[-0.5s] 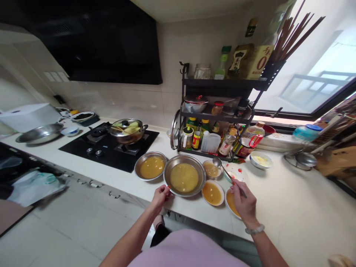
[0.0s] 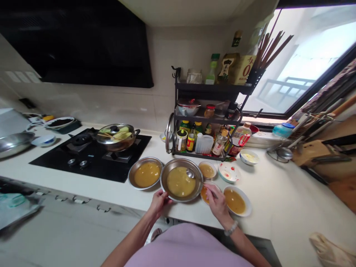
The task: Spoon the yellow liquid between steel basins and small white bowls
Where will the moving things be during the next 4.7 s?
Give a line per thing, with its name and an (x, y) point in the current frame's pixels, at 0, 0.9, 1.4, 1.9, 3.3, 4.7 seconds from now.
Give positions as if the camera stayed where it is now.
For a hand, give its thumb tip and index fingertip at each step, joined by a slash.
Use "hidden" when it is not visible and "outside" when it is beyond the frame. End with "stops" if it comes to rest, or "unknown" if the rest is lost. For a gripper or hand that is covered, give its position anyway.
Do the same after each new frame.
steel spoon with dark handle: (200, 183) (206, 187) (219, 180) (218, 176) (221, 178) (210, 181)
left hand: (171, 191)/(167, 195) (167, 191)/(162, 194) (166, 191)/(161, 193) (165, 190)/(161, 192) (166, 186)/(162, 188) (166, 186)/(161, 189)
right hand: (209, 190)/(204, 186) (219, 189)/(218, 189) (235, 184)/(235, 185) (225, 188)/(222, 183) (234, 182)/(234, 183) (223, 182)/(224, 183)

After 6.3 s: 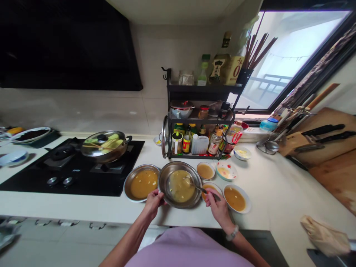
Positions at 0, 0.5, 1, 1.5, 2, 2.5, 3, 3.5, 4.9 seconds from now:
steel spoon with dark handle: (200, 188) (212, 184) (238, 178) (243, 172) (208, 187) (202, 192) (215, 184) (243, 178) (200, 189)
right hand: (209, 192)/(206, 190) (225, 185)/(224, 184) (252, 179)/(252, 180) (252, 186)/(248, 182) (216, 195)/(212, 191) (215, 191)/(213, 191) (232, 186)/(230, 186) (257, 181)/(256, 181) (209, 190)/(206, 189)

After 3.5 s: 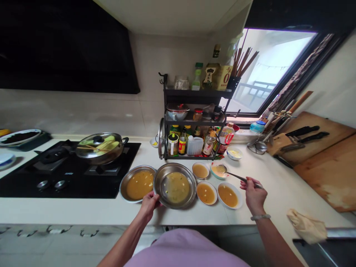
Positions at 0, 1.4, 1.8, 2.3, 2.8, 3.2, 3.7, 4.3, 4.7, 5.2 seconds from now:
steel spoon with dark handle: (235, 175) (196, 187) (198, 185) (207, 182) (236, 175) (232, 172) (198, 186) (197, 190) (199, 190) (202, 190)
right hand: (247, 177)/(246, 178) (203, 188)/(201, 187) (209, 185)/(208, 185) (220, 183)/(219, 183) (248, 176)/(248, 178) (236, 183)/(234, 179) (206, 193)/(203, 190) (209, 190)/(208, 190) (212, 190)/(211, 189) (214, 189)/(214, 189)

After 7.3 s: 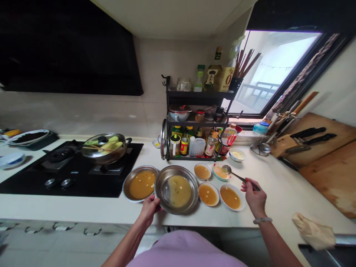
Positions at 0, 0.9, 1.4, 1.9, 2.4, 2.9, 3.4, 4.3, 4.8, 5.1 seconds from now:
steel spoon with dark handle: (238, 176) (214, 185) (199, 190) (202, 189) (203, 187) (204, 185) (221, 175) (235, 175) (198, 186) (197, 190)

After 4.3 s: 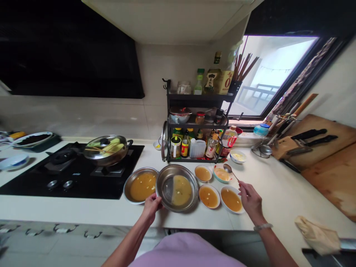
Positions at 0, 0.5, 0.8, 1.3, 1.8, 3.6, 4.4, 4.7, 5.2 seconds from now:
steel spoon with dark handle: (235, 177) (199, 188) (198, 192) (200, 191) (220, 183) hidden (199, 190) (199, 187) (200, 187)
right hand: (240, 186)/(238, 182) (204, 194)/(202, 191) (207, 192)/(206, 192) (212, 191)/(211, 191) (235, 185)/(234, 186) unknown

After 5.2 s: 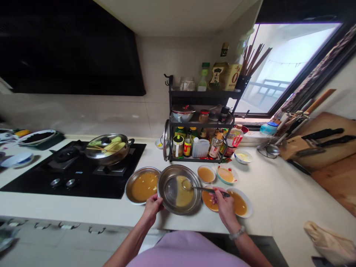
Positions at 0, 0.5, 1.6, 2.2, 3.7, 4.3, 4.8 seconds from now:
steel spoon with dark handle: (204, 189) (209, 188) (232, 177) (201, 191) (245, 181) (239, 176) (207, 185)
right hand: (215, 188)/(214, 189) (222, 188)/(221, 188) (242, 190)/(238, 185) (211, 192)/(209, 192) (257, 181)/(257, 184) (245, 186)/(243, 182) (216, 192)/(212, 188)

